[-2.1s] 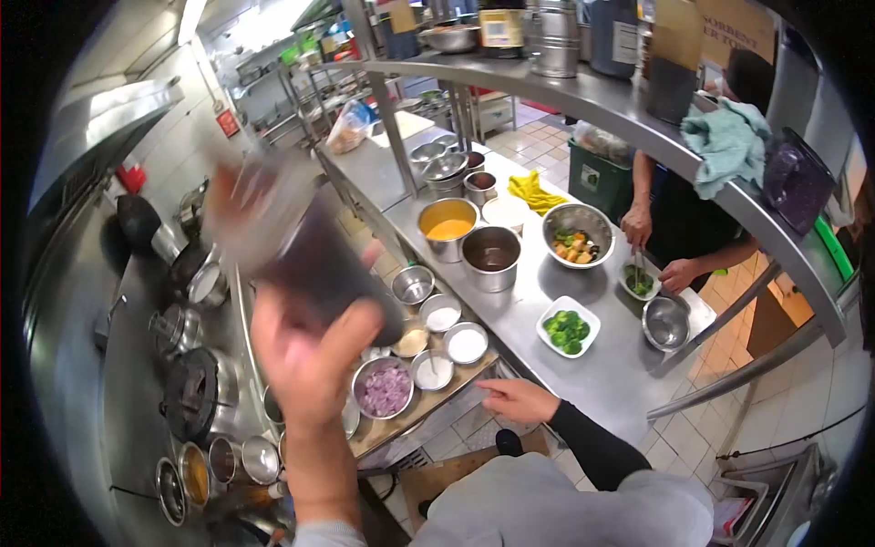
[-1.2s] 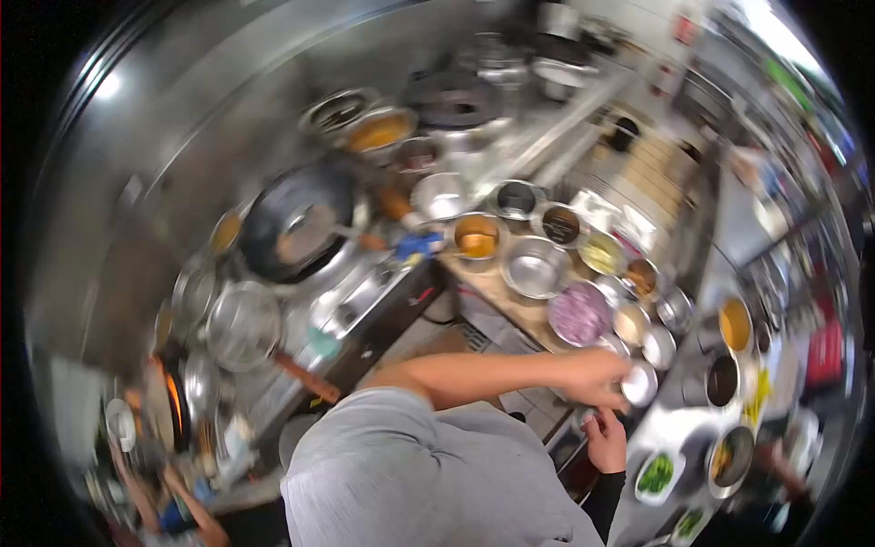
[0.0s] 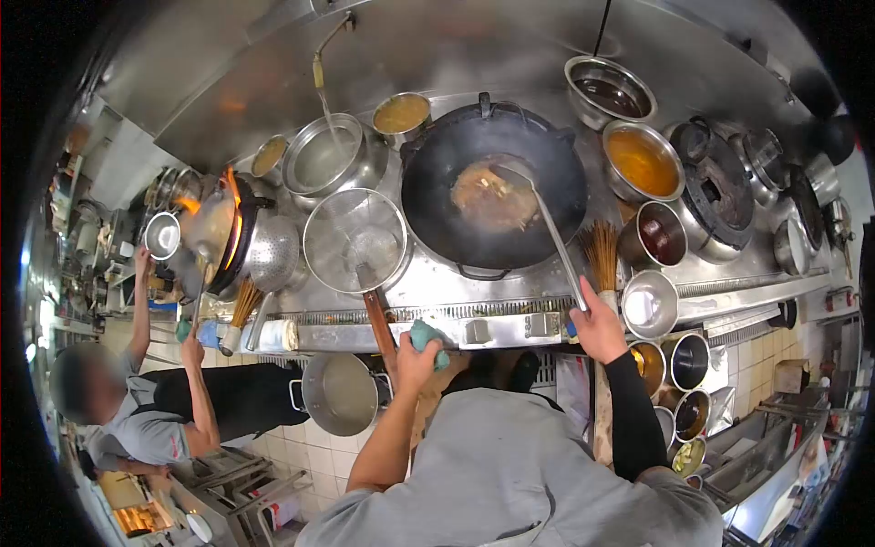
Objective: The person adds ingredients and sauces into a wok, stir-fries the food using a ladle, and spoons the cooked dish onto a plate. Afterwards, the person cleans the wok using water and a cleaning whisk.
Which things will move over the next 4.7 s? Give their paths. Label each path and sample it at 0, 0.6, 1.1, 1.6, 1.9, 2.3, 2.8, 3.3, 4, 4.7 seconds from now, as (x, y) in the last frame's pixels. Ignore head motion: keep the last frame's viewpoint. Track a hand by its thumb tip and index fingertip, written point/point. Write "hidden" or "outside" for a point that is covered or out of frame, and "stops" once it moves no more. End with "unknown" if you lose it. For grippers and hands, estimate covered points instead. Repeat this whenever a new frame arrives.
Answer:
long steel ladle with wooden handle: (556, 239) (375, 156) (361, 188) (394, 194) (456, 243) (601, 333) (659, 350) (643, 346) (652, 359) (700, 365)
teal cloth: (428, 342) (423, 342) (425, 337) (432, 319) (443, 319) (484, 344) (614, 300) (618, 290) (623, 287) (625, 327)
small steel starch bowl: (648, 304) (648, 304) (648, 304) (648, 304) (648, 304) (648, 304) (648, 304) (657, 282) (660, 282) (662, 287)
left hand: (436, 341)/(419, 335) (421, 334)/(406, 332) (420, 327)/(408, 322) (436, 313)/(423, 306) (454, 315)/(434, 301) (502, 342)/(491, 322) (644, 294)/(635, 278) (645, 276)/(635, 262) (652, 276)/(641, 262) (649, 307)/(646, 308)
right hand: (573, 310)/(583, 276) (359, 194)/(361, 182) (328, 195)/(332, 198) (403, 240)/(407, 207) (518, 322)/(527, 278) (639, 423)/(655, 395) (662, 410)/(676, 392) (644, 397)/(657, 381) (654, 413)/(666, 394) (696, 457)/(709, 431)

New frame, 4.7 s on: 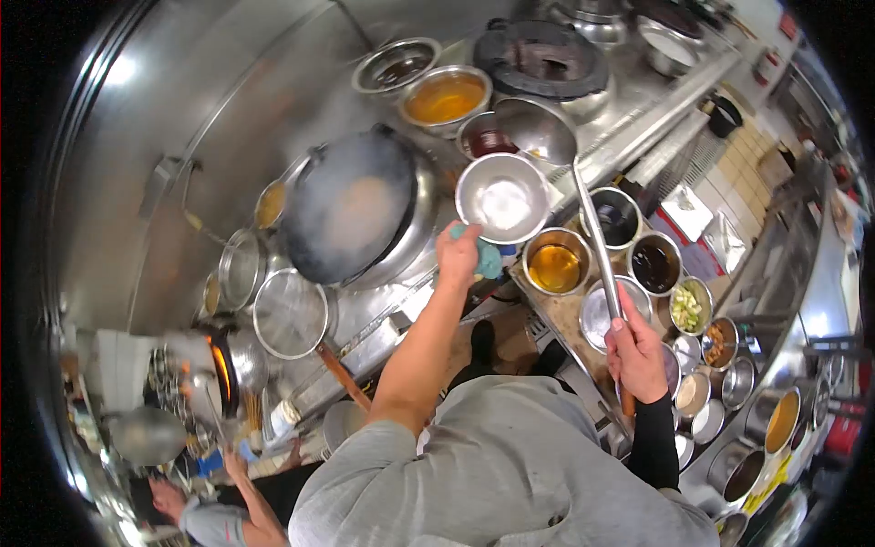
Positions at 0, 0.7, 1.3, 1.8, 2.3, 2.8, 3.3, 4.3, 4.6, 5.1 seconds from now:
long steel ladle with wooden handle: (595, 232) (407, 262) (402, 266) (408, 265) (417, 266) (401, 261) (382, 259) (408, 226) (410, 228) (408, 236)
teal cloth: (483, 256) (244, 311) (237, 297) (265, 307) (293, 302) (302, 289) (289, 281) (294, 233) (283, 225) (248, 229)
small steel starch bowl: (502, 198) (222, 273) (218, 272) (241, 273) (286, 259) (298, 245) (283, 238) (300, 197) (285, 194) (259, 198)
left hand: (471, 227)/(472, 229) (224, 300)/(229, 301) (217, 292)/(224, 299) (243, 300)/(249, 303) (271, 290)/(275, 293) (285, 272)/(289, 274) (275, 264)/(279, 266) (289, 216)/(281, 217) (276, 210)/(268, 209) (247, 218)/(238, 216)
right hand: (614, 325)/(616, 289) (441, 332)/(448, 298) (421, 331)/(433, 300) (435, 330)/(441, 299) (445, 335)/(449, 301) (426, 330)/(435, 300) (401, 320)/(411, 291) (438, 282)/(438, 253) (439, 287)/(439, 257) (433, 293)/(436, 263)

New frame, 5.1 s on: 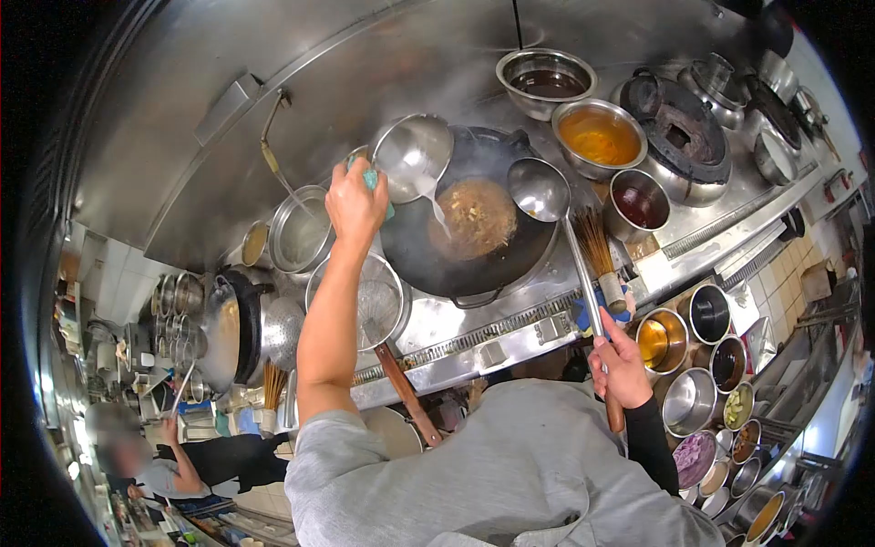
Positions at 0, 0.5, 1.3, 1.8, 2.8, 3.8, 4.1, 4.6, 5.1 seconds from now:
long steel ladle with wooden handle: (582, 273) (620, 272) (690, 282) (537, 224) (533, 301) (503, 275) (537, 307) (541, 288) (523, 271)
teal cloth: (377, 189) (411, 178) (656, 300) (522, 369) (480, 322) (489, 376) (489, 328) (492, 336) (496, 369)
small steel starch bowl: (413, 157) (444, 112) (675, 267) (641, 282) stops
black wok: (470, 217) (470, 217) (470, 217) (470, 217) (471, 231) (471, 257) (466, 244) (465, 227) (472, 249)
left hand: (380, 175)/(368, 166) (407, 140)/(398, 141) (655, 276)/(638, 274) (515, 337)/(530, 341) (473, 304)/(477, 309) (482, 349)/(484, 348) (475, 304)/(482, 306) (481, 322)/(485, 323) (487, 343)/(489, 342)
right hand: (599, 344)/(600, 311) (633, 347)/(631, 313) (707, 344)/(695, 321) (555, 255)/(554, 237) (586, 340)/(571, 308) (535, 316)/(528, 284) (577, 340)/(563, 308) (573, 329)/(564, 298) (562, 322)/(557, 290)

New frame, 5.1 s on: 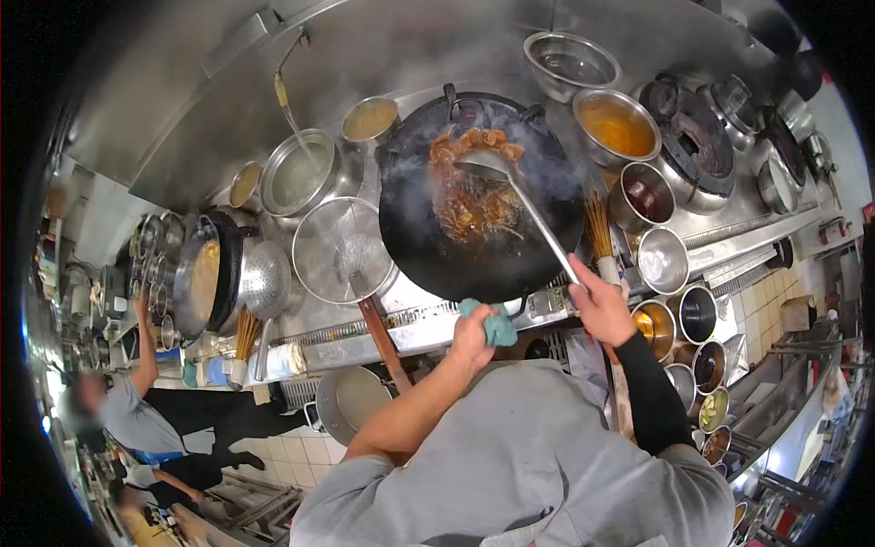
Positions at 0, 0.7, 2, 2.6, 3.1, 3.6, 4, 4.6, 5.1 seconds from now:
long steel ladle with wooden handle: (541, 226) (548, 199) (656, 169) (548, 183) (493, 192) (561, 214) (564, 229) (561, 219) (567, 229)
teal cloth: (495, 325) (488, 267) (447, 325) (457, 319) (481, 274) (491, 260) (495, 285) (495, 272) (490, 301)
black wok: (481, 200) (477, 172) (472, 173) (472, 173) (471, 175) (477, 167) (482, 204) (479, 186) (482, 221)
left hand: (489, 296)/(490, 296) (474, 241)/(484, 251) (432, 305)/(449, 313) (437, 297)/(467, 304) (456, 246)/(487, 260) (486, 244)/(488, 249) (484, 261)/(495, 266) (486, 252)/(497, 255) (486, 270)/(490, 277)
right hand: (574, 284)/(573, 250) (555, 255)/(564, 222) (653, 202)/(653, 195) (560, 229)/(560, 205) (527, 226)/(519, 192) (592, 288)/(593, 251) (585, 307)/(592, 269) (582, 303)/(589, 263) (584, 307)/(594, 270)

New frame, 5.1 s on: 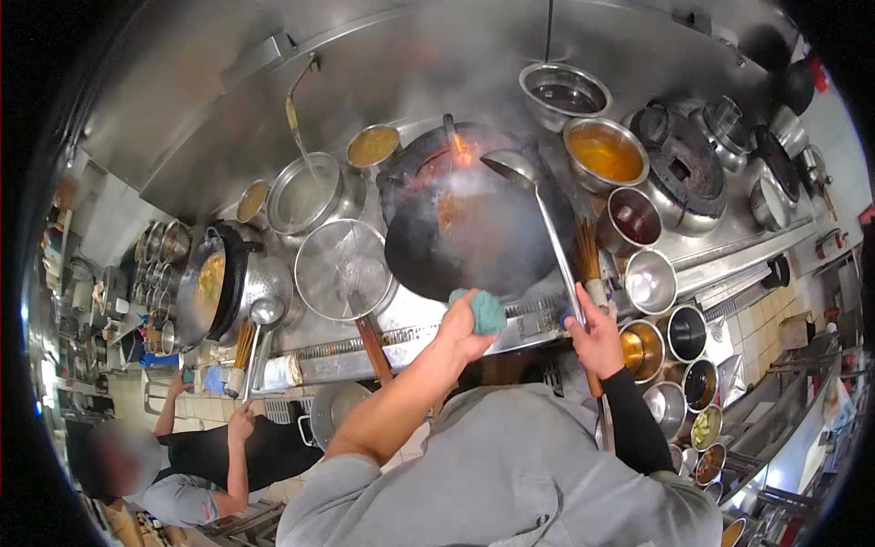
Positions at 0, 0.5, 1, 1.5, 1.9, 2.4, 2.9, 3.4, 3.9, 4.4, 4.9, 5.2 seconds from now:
long steel ladle with wooden handle: (555, 243) (571, 223) (565, 254) (570, 246) (581, 239) (582, 249) (584, 251) (565, 226) (489, 217) (564, 237) stops
teal cloth: (483, 312) (492, 329) (487, 323) (491, 358) (489, 329) (484, 285) (484, 282) (480, 293) (474, 281) (484, 298) (493, 352) (489, 284)
black wok: (479, 239) (484, 227) (480, 232) (484, 247) (484, 213) (484, 207) (481, 199) (477, 208) (471, 195) (477, 215) (484, 232) (480, 220)
left hand: (479, 283)/(483, 289) (489, 311)/(491, 314) (483, 303)/(490, 307) (487, 328)/(489, 329) (485, 308)/(492, 309) (480, 270)/(486, 276) (477, 270)/(483, 274) (473, 273)/(479, 277) (470, 262)/(474, 266) (482, 274)/(484, 276) (495, 334)/(493, 332) (482, 267)/(489, 273)
right hand: (572, 317)/(581, 282) (580, 304)/(591, 269) (565, 327)/(575, 301) (573, 323)/(584, 297) (577, 316)/(587, 290) (574, 321)/(583, 295) (577, 317)/(585, 292) (572, 265)/(580, 241) (524, 245)/(511, 217) (583, 305)/(586, 273) (584, 315)/(591, 281) (587, 312)/(594, 277)

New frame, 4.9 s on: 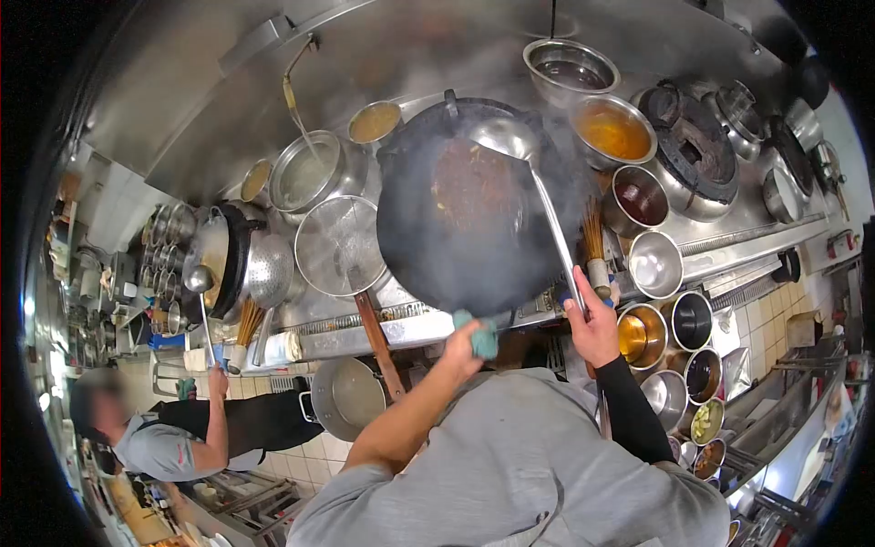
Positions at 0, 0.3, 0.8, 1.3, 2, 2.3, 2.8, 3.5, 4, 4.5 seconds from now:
long steel ladle with wooden handle: (555, 226) (555, 224) (563, 225) (561, 221) (564, 219) (553, 215) (547, 219) (510, 235) (528, 244) (508, 229)
teal cloth: (480, 338) (476, 269) (475, 284) (484, 343) (470, 285) (472, 297) (474, 312) (465, 291) (459, 291) (464, 304)
black wok: (477, 216) (471, 207) (467, 212) (478, 225) (470, 204) (470, 207) (476, 193) (470, 207) (452, 182) (479, 200)
left hand: (482, 319)/(481, 317) (469, 251)/(476, 258) (471, 265)/(479, 270) (484, 314)/(484, 314) (468, 271)/(475, 275) (470, 277)/(475, 283) (477, 299)/(471, 287) (463, 266)/(468, 273) (460, 278)/(455, 272) (467, 287)/(468, 287)
right hand: (571, 305)/(579, 270) (573, 302)/(582, 267) (574, 310)/(584, 274) (571, 301)/(582, 266) (572, 287)/(581, 257) (560, 262)/(568, 234) (551, 255)/(558, 236) (532, 248)/(526, 251) (545, 260)/(546, 260) (521, 236)/(515, 245)

